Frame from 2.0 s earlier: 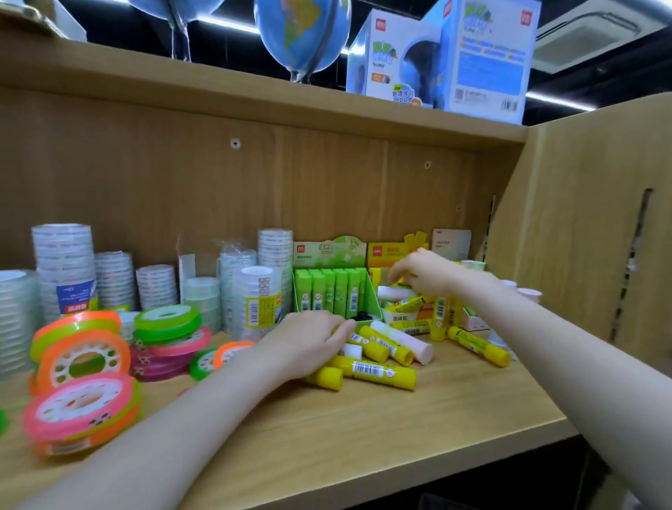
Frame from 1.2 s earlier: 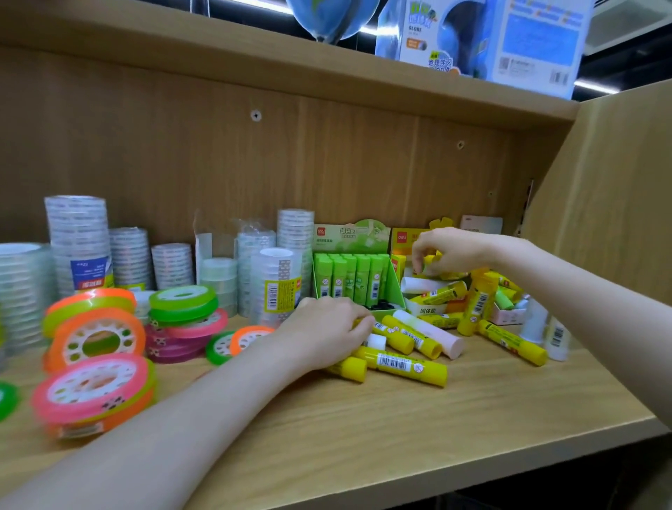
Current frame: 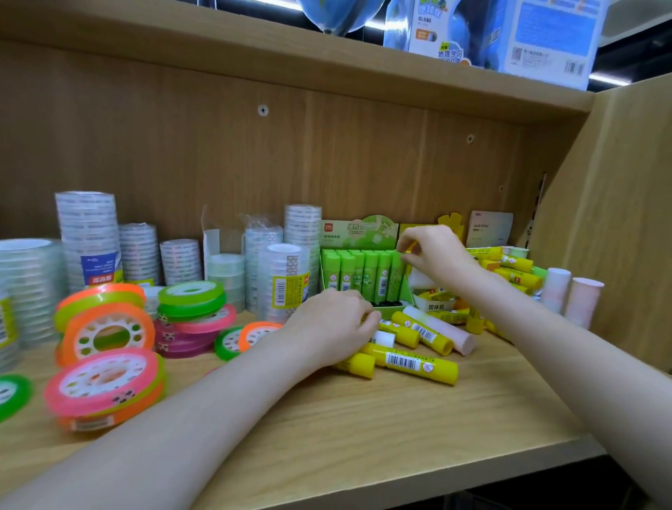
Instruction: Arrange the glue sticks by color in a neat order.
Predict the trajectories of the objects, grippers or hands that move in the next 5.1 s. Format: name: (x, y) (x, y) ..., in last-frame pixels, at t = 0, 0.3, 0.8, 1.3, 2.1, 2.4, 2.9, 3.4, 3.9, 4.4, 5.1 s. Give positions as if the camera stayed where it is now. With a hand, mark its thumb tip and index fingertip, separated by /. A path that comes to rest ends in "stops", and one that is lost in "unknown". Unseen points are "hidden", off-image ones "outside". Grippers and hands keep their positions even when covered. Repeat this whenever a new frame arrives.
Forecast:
white glue stick: (420, 280) (420, 280) (420, 280) (420, 280) (420, 280) (420, 280) (420, 280) (451, 244) (598, 200) (617, 315) (619, 289)
green glue stick: (515, 295) (515, 295) (515, 295) (473, 284) (390, 262) (367, 281) (365, 274) stops
left hand: (377, 306)/(370, 315) (376, 305)/(367, 318) (431, 281)/(426, 281) (454, 307)/(456, 296) (350, 294)/(344, 298) (347, 308)/(325, 326) (347, 305)/(328, 325) (371, 285)/(368, 295) (444, 289)/(443, 285) (438, 292)/(435, 290) (407, 291)/(408, 296)
right hand: (402, 252)/(399, 247) (410, 252)/(394, 249) (514, 285)/(511, 274) (511, 300)/(507, 277) (398, 249)/(391, 235) (363, 263)/(369, 251) (426, 250)/(409, 234) (444, 226)/(448, 221) (587, 182)/(592, 166) (605, 296)/(608, 279) (452, 281)/(441, 259)

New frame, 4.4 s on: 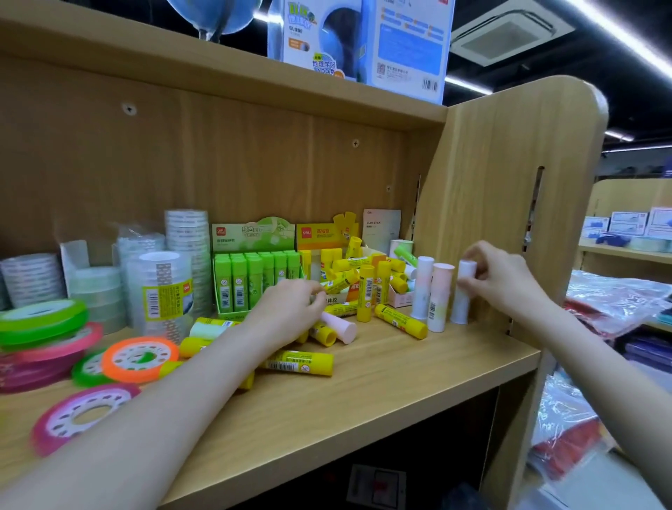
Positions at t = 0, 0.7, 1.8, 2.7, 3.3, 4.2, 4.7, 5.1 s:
white glue stick: (463, 291) (423, 269) stops
pale green and white glue stick: hidden hidden (324, 288) (324, 288) (324, 288) (322, 288) (327, 220) (394, 332)
yellow glue stick: (352, 264) (352, 262) (335, 246) (324, 250) (314, 264) (312, 266) (312, 266) hidden
left hand: (325, 287)/(327, 285) (297, 288)/(302, 293) (312, 285)/(316, 277) (319, 308)/(328, 295) (319, 309)/(323, 297) (313, 306)/(322, 296) stops
right hand: (461, 277)/(463, 262) (338, 275)/(330, 255) (334, 244)/(334, 236) (322, 248)/(331, 238) (312, 254)/(315, 247) (318, 276)/(307, 269) (322, 200)/(321, 193) (345, 325)/(357, 302)

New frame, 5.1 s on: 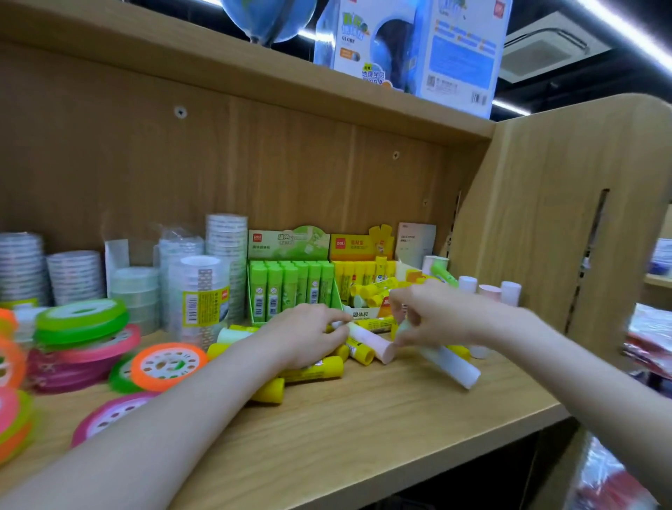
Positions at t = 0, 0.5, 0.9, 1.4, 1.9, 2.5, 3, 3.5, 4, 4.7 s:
pale green and white glue stick: (441, 358) (430, 352) (417, 348) (403, 344) stops
yellow glue stick: (373, 288) (373, 288) (373, 288) (370, 286) (379, 288) (360, 252) (341, 280) (342, 289) hidden hidden
yellow glue stick: hidden hidden hidden hidden hidden (373, 292) (373, 292) (366, 289) (350, 283) (347, 287)
right hand: (384, 345)/(398, 321) (421, 362)/(414, 334) (412, 357)/(411, 335) (362, 284)/(353, 275) (364, 284)/(366, 258) (350, 250)/(351, 232) (348, 267)/(345, 259) (371, 290)/(355, 277) (345, 268)/(349, 260) (357, 289)/(364, 288)

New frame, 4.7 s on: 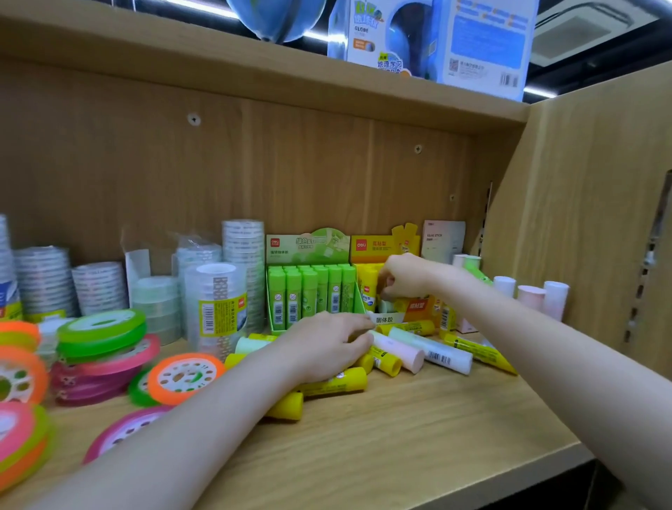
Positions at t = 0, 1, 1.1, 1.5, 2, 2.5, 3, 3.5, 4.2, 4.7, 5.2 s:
pale green and white glue stick: (386, 305) (424, 250) (433, 274) (470, 360) stops
yellow glue stick: hidden (399, 306) (399, 306) (395, 299) (395, 237) (387, 281) (384, 287) hidden hidden hidden hidden
yellow glue stick: hidden hidden hidden hidden hidden hidden hidden (400, 301) (398, 296) (406, 253) (398, 286)
right hand: (381, 293)/(388, 292) (404, 212)/(397, 217) (399, 233)/(393, 240) (391, 291)/(384, 286) (380, 231)/(378, 218) (382, 280)/(377, 262) (387, 267)/(374, 258) (407, 307)/(387, 301) (402, 316)/(383, 296) (390, 243)/(398, 229) (387, 268)/(388, 260)

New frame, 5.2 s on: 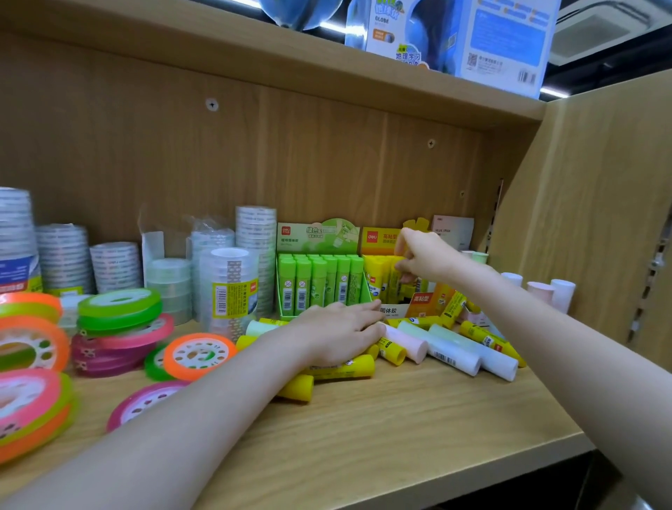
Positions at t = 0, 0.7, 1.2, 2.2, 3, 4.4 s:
yellow glue stick: (419, 323) (410, 321) (396, 280) (389, 283) stops
yellow glue stick: (453, 309) (453, 309) (453, 309) (441, 251) (405, 277) (402, 283)
yellow glue stick: hidden hidden (471, 300) (471, 300) (471, 300) (429, 245)
right hand: (395, 260)/(396, 252) (433, 317)/(414, 313) (394, 258)/(399, 249) (433, 258)/(426, 245) (405, 269)/(396, 254) (439, 213)/(437, 208)

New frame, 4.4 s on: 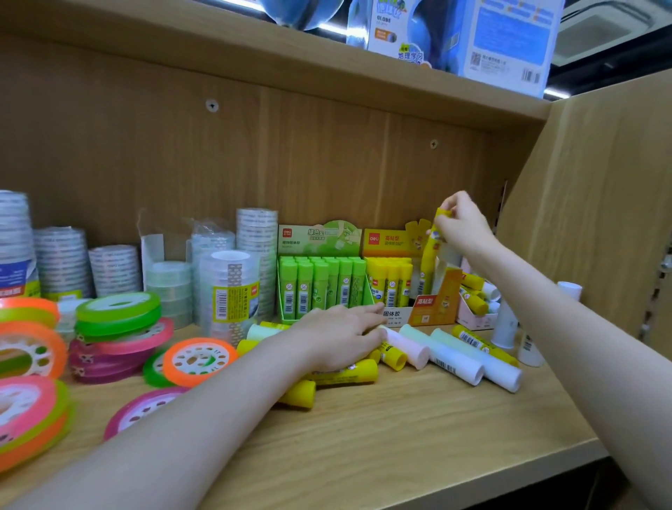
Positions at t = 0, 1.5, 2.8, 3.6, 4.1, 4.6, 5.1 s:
yellow glue stick: (432, 247) (417, 274) (415, 279) hidden hidden hidden hidden
yellow glue stick: (485, 348) (485, 348) (433, 240) (426, 276) (419, 281) (421, 280) (426, 278)
right hand: (441, 215)/(439, 209) (411, 259)/(418, 256) (420, 225)/(423, 213) (418, 261)/(409, 255) (418, 265)/(420, 256) (414, 267)/(413, 258) (423, 245)/(411, 235)

